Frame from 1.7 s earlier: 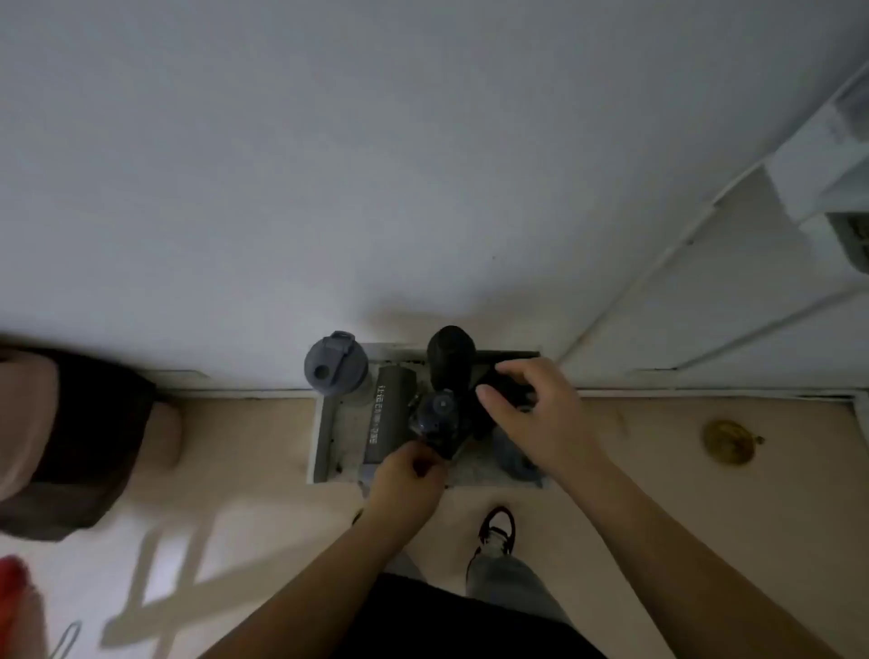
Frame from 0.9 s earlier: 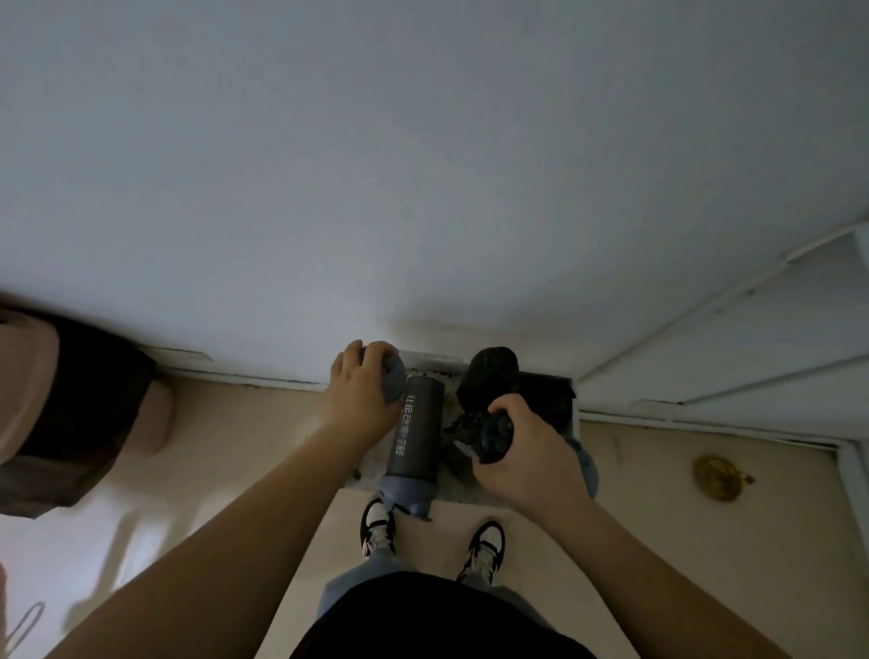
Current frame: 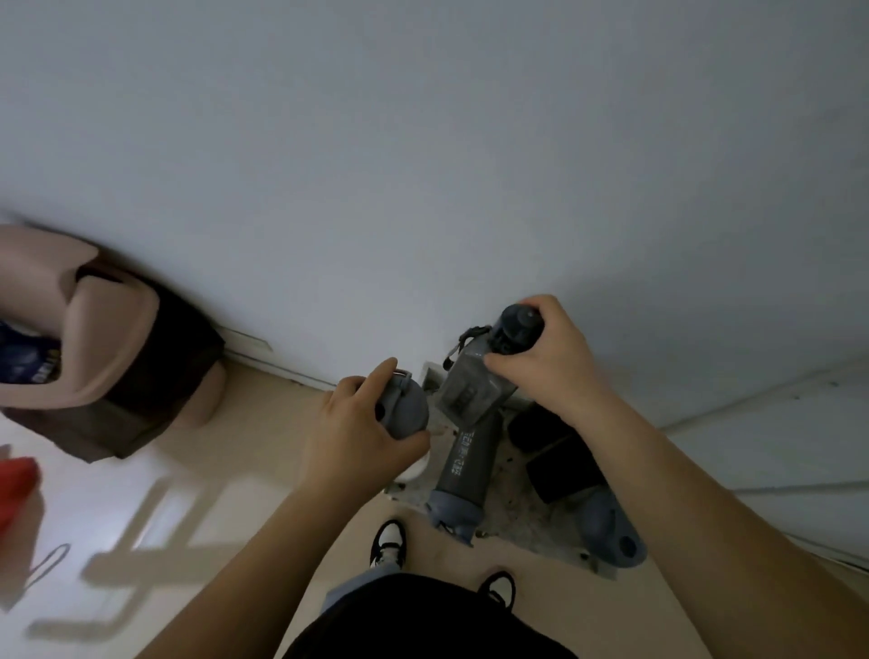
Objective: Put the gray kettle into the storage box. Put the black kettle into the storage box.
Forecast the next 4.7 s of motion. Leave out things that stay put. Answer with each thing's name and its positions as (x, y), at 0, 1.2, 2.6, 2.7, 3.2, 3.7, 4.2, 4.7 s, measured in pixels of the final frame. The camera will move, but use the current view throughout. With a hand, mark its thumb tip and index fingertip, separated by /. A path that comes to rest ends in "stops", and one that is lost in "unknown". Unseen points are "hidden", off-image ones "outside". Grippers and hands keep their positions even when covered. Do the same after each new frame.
gray flip-lid shaker bottle: (401, 408) (434, 430) (435, 445) (435, 447) (436, 447) (433, 448) (433, 451) (402, 436)
gray shaker bottle with white lettering: (466, 469) (464, 466) (489, 428) (490, 428) (487, 445) (485, 457) (489, 468) (523, 477)
translucent gray bottle with strap: (489, 367) (447, 375) stops
black bottle with narrow cap: (536, 428) (536, 428) (536, 428) (536, 428) (536, 428) (536, 428) (536, 428) (564, 410)
left hand: (425, 434)/(392, 358) (452, 456)/(429, 391) (443, 478)/(432, 403) (444, 477)/(432, 403) (447, 479)/(434, 405) (431, 484)/(427, 407) (471, 487)/(446, 410) (595, 425)/(592, 376)
right hand: (486, 355)/(511, 314) (467, 487)/(483, 472) (491, 394)/(518, 434) (495, 397)/(509, 441) (507, 425)/(514, 410) (460, 455)/(516, 439) (459, 489)/(523, 454) (674, 431)/(672, 431)

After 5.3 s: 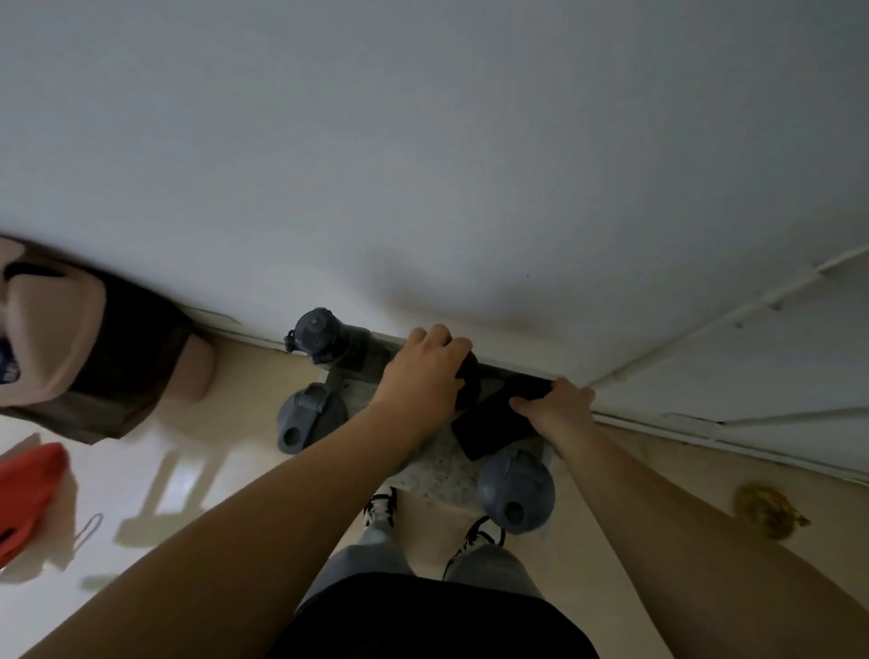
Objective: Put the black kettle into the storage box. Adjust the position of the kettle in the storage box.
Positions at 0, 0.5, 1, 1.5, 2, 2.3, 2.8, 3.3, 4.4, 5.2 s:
gray flip-lid shaker bottle: (311, 419) (311, 419) (311, 419) (311, 419) (311, 419) (311, 419) (311, 419) (311, 419) (337, 421) (348, 412)
gray shaker bottle with white lettering: (378, 453) (378, 453) (378, 453) (378, 453) (378, 453) (378, 453) (378, 453) (383, 441) (363, 429) (357, 423)
black bottle with narrow cap: (462, 376) (412, 369) (405, 369) (398, 362) (392, 356) stops
black cylindrical bottle: (500, 416) (476, 400) (464, 379) (482, 367) (589, 397) (576, 410) (504, 444) (446, 454) (435, 444) (444, 441)
gray flip-lid shaker bottle: (516, 489) (516, 489) (516, 489) (516, 489) (526, 483) (494, 398) (462, 368) (451, 367) stops
left hand: (458, 378)/(464, 346) (413, 363)/(402, 346) (389, 365)/(389, 347) (407, 356)/(405, 332) (520, 524)/(546, 469) (498, 435)/(504, 380) (458, 391)/(468, 345) (403, 420)/(402, 402) (342, 433)/(335, 384) (323, 456)/(322, 385)
right hand: (511, 397)/(542, 399) (479, 386)/(516, 381) (469, 389)/(484, 379) (492, 380)/(515, 369) (585, 411)/(622, 384) (571, 418)/(607, 367) (494, 461)/(522, 400) (442, 479)/(458, 417) (403, 467)/(459, 407) (357, 448)/(363, 395)

